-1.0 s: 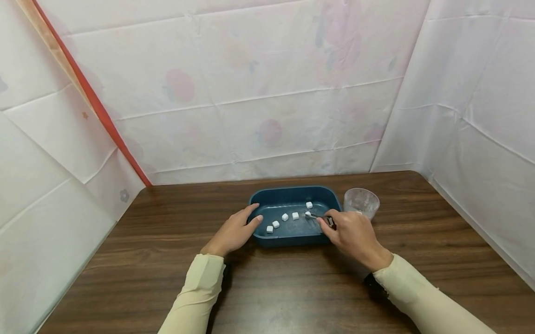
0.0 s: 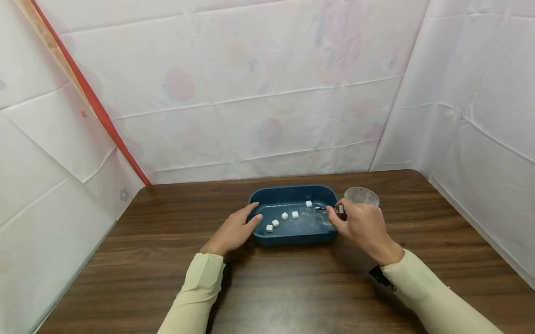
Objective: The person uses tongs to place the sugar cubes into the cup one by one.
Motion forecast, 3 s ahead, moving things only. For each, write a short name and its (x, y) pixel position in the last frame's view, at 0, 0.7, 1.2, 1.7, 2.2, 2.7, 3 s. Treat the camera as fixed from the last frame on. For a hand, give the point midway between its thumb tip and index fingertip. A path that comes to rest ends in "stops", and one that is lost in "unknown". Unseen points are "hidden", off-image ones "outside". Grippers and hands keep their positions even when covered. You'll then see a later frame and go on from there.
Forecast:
metal tongs: (329, 209) (334, 208) (334, 208) (336, 207) (339, 202) (349, 196) (350, 195)
white sugar cube: (318, 210) (323, 211) (323, 211) (323, 209) (326, 205) (335, 198) (336, 198)
right hand: (329, 214) (335, 213) (335, 212) (336, 211) (340, 207) (352, 197) (353, 197)

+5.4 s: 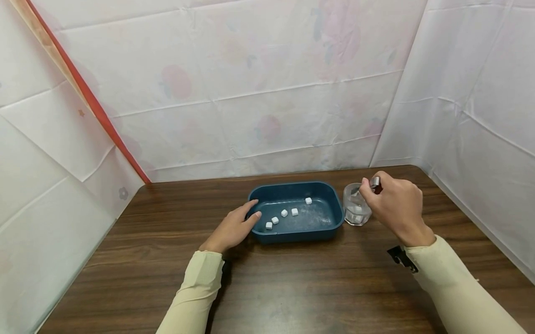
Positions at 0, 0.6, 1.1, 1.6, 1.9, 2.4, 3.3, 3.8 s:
white sugar cube: (356, 194) (358, 201) (361, 204) (361, 206) (361, 206) hidden hidden hidden

